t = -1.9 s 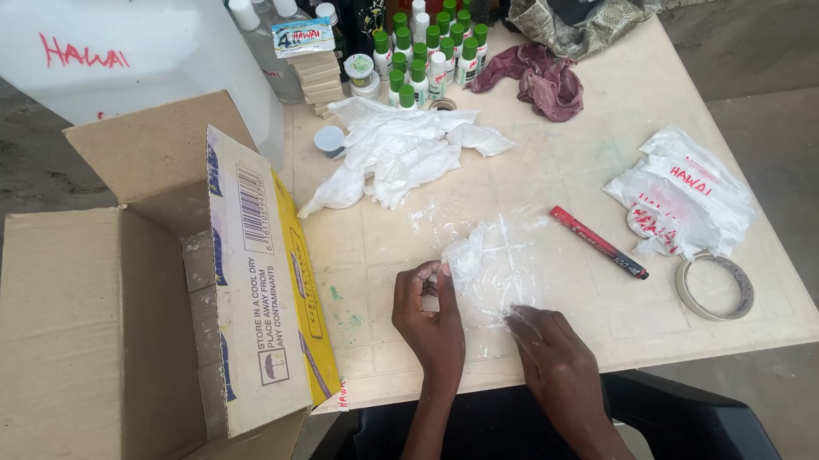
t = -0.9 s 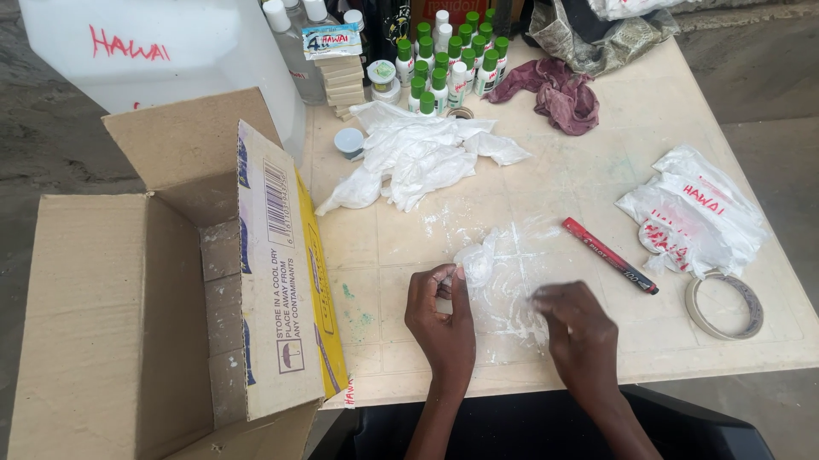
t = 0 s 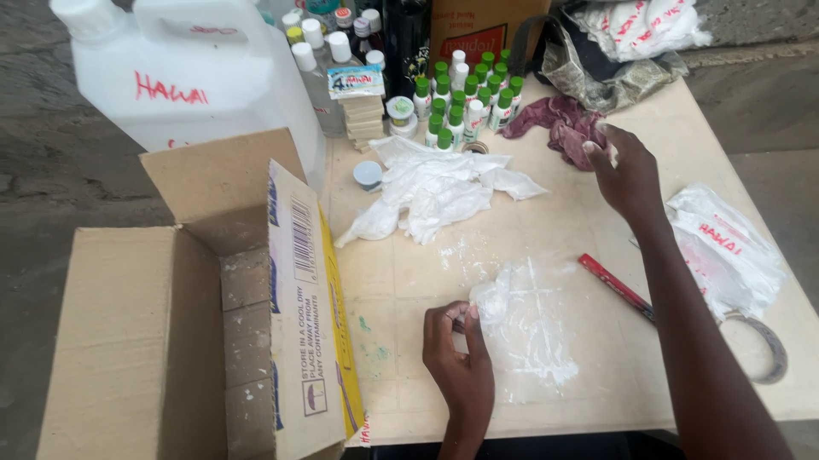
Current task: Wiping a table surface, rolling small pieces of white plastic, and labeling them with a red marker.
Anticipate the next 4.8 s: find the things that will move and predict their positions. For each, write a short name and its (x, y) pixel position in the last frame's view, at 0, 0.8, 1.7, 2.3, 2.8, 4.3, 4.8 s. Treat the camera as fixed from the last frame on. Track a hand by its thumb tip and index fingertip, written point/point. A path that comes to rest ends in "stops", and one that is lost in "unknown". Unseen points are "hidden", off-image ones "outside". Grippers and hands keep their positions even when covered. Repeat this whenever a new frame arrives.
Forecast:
small white plastic packet: (490, 299) (469, 323) (455, 353) (460, 353) (452, 353) (445, 352) (444, 345)
maroon cloth: (563, 125) (555, 162) (534, 277) (551, 287) (560, 280) (593, 344) (534, 291)
red marker: (622, 290) (622, 290) (622, 290) (660, 319) (684, 328) stops
red marker cap: (589, 263) hidden hidden (628, 292) (643, 285) stops
left hand: (474, 311)/(471, 308) (454, 335)/(449, 325) (436, 363)/(428, 358) (437, 363)/(432, 358) (432, 359)/(424, 354) stops
right hand: (590, 150)/(603, 129) (549, 201)/(560, 197) (543, 314)/(533, 279) (645, 325)/(661, 299) (588, 345)/(568, 309) (527, 401)/(490, 376) (448, 318)/(453, 315)

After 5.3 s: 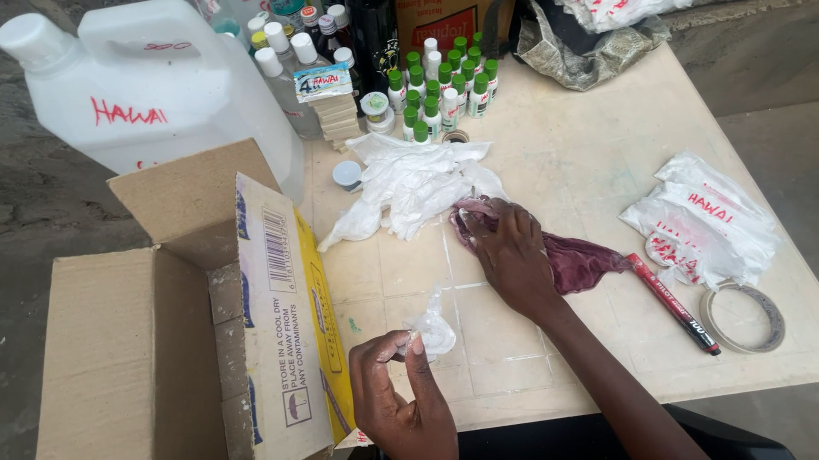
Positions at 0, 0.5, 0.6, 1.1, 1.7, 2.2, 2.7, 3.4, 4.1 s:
small white plastic packet: (435, 332) (434, 335) (432, 335) (430, 338) (419, 337) (422, 337) (418, 334) (430, 323) (434, 326)
maroon cloth: (553, 256) (575, 264) (578, 266) (573, 275) (560, 226) (537, 242) (578, 196) (549, 141) (581, 146)
crumpled white plastic piece: (484, 181) (484, 181) (484, 181) (484, 181) (484, 181) (484, 181) (522, 144) (514, 96) (479, 146)
left hand: (415, 344)/(410, 340) (411, 345)/(406, 345) (411, 344)/(406, 345) (411, 348)/(405, 346) (399, 347)/(394, 345) (401, 351)/(395, 349) (401, 349)/(396, 345) (414, 339)/(406, 332) (419, 333)/(418, 328)
right hand: (476, 241)/(470, 218) (529, 264)/(500, 234) (531, 276)/(499, 245) (522, 288)/(498, 274) (534, 214)/(511, 211) (466, 224)/(448, 209) (528, 191)/(511, 175) (533, 134)/(532, 121) (510, 143)/(505, 133)

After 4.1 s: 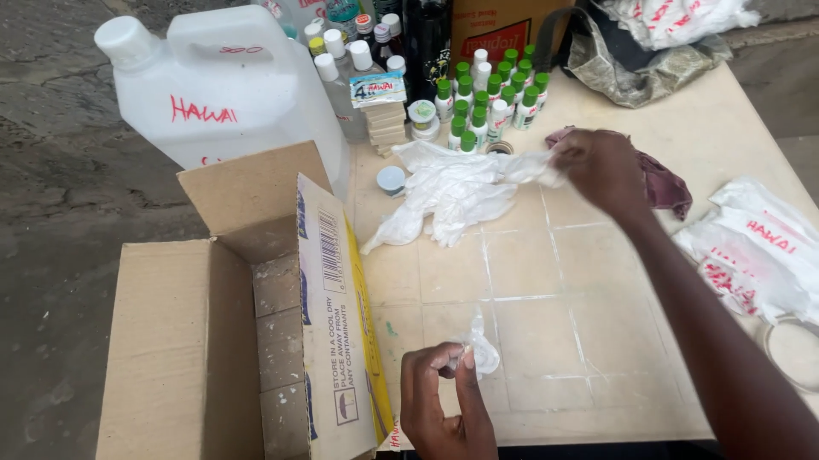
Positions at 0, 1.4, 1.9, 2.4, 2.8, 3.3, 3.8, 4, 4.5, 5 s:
small white plastic packet: (482, 353) (560, 357) (571, 362) (568, 356) (552, 359) (548, 364) (553, 369) (556, 366) (558, 372) (557, 377)
crumpled white plastic piece: (532, 169) (541, 209) stops
left hand: (466, 359)/(466, 354) (524, 372)/(519, 358) (535, 368)/(531, 368) (532, 351)/(526, 350) (534, 349)/(516, 337) (525, 349)/(510, 340) (534, 356)/(523, 350) (555, 375)/(546, 356) (545, 358)/(534, 375) (535, 366)/(523, 385)
right hand: (558, 165)/(553, 155) (607, 353)/(604, 342) (613, 351)/(610, 347) (615, 356)/(611, 350) (573, 376)/(577, 361) (574, 370)/(572, 365) (577, 365)/(579, 365) (579, 366)/(577, 364) (582, 376)/(582, 370) (574, 391)/(582, 382)

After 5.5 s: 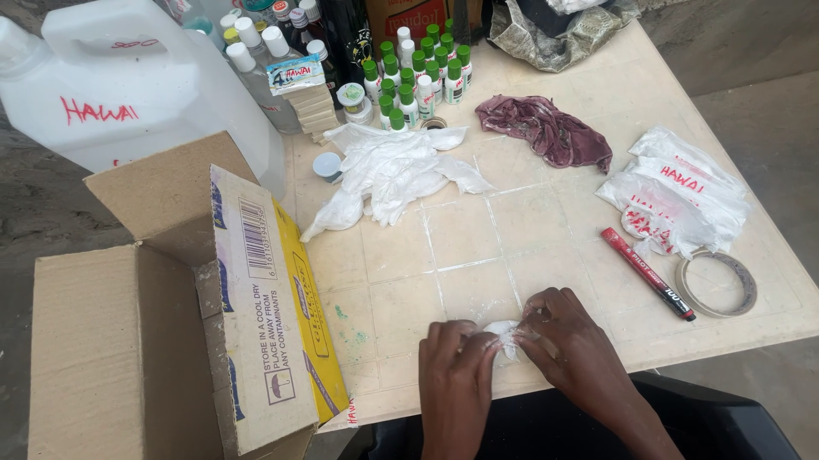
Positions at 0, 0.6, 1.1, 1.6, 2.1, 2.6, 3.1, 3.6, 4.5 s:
small white plastic packet: (503, 336) (501, 338) (501, 337) (513, 305) (510, 298) (510, 299) (514, 299) (515, 301) (515, 308)
red marker: (649, 273) (649, 273) (649, 273) (649, 273) (649, 273) (649, 273) (649, 273) (649, 273) (496, 340)
red marker cap: (612, 238) (612, 238) (612, 238) (612, 238) (612, 238) (612, 238) (612, 238) (612, 238) (461, 311)
left hand: (498, 348)/(495, 340) (494, 360)/(488, 356) (500, 356)/(478, 362) (509, 333)/(497, 311) (513, 331)/(502, 320) (510, 336)/(504, 326) (510, 335)/(503, 325) (508, 338)/(504, 327) (464, 317)/(490, 285)
right hand: (519, 343)/(525, 339) (531, 346)/(526, 343) (523, 346)/(530, 321) (539, 306)/(554, 273) (529, 332)/(513, 314) (530, 342)/(514, 321) (536, 346)/(515, 321) (541, 328)/(527, 307) (519, 341)/(488, 347)

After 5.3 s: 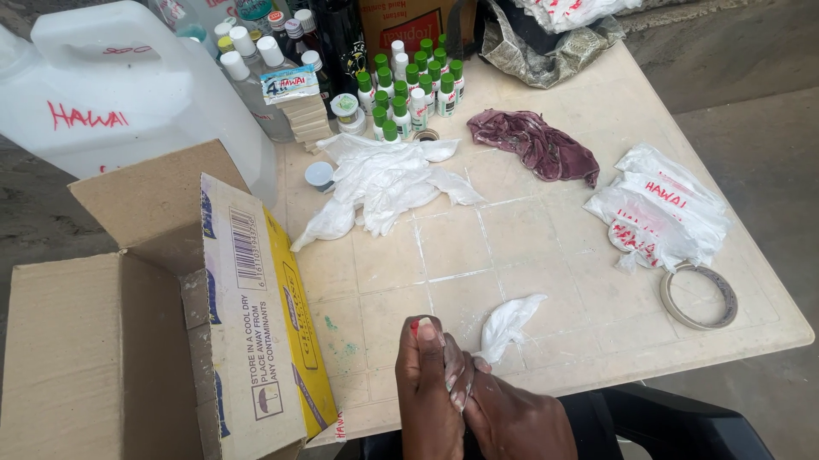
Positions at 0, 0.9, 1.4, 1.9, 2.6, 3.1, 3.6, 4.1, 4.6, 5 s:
small white plastic packet: (507, 323) (507, 323) (503, 320) (495, 321) (499, 314) (490, 314) (485, 310) stops
red marker: (453, 373) (587, 310) (577, 330) (567, 334) (572, 332) (559, 339) (548, 341) (543, 339) (552, 340) (546, 337)
red marker cap: (417, 327) (435, 347) hidden hidden hidden hidden hidden hidden hidden hidden
left hand: (422, 325)/(450, 340) (407, 345)/(433, 315) (488, 347)/(481, 343) (494, 354)/(476, 331) (488, 354)/(487, 356) (487, 352)/(483, 357) (485, 349)/(481, 351) stops
right hand: (466, 397)/(469, 372) (602, 330)/(600, 309) (563, 319)/(560, 308) (539, 340)/(537, 320) (545, 339)/(546, 322) (525, 348)/(527, 331) (516, 348)/(516, 331) (510, 345)/(513, 332) (521, 349)/(522, 332) (514, 340)/(515, 331)

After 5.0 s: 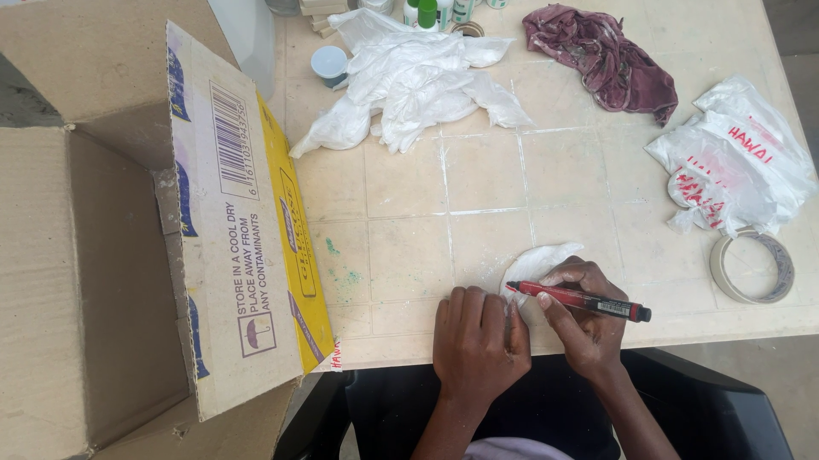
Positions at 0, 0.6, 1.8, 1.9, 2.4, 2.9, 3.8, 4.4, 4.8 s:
red marker: (578, 300) (591, 301) (592, 295) (589, 294) (591, 295) (591, 291) (598, 292) (604, 288) (596, 287)
right hand: (543, 301)/(547, 290) (555, 305)/(562, 287) (555, 298)/(562, 282) (553, 294)/(560, 282) (555, 297)/(561, 283) (554, 292)/(559, 280) (563, 295)/(568, 281) (568, 288)/(580, 275) (559, 284)/(567, 274)

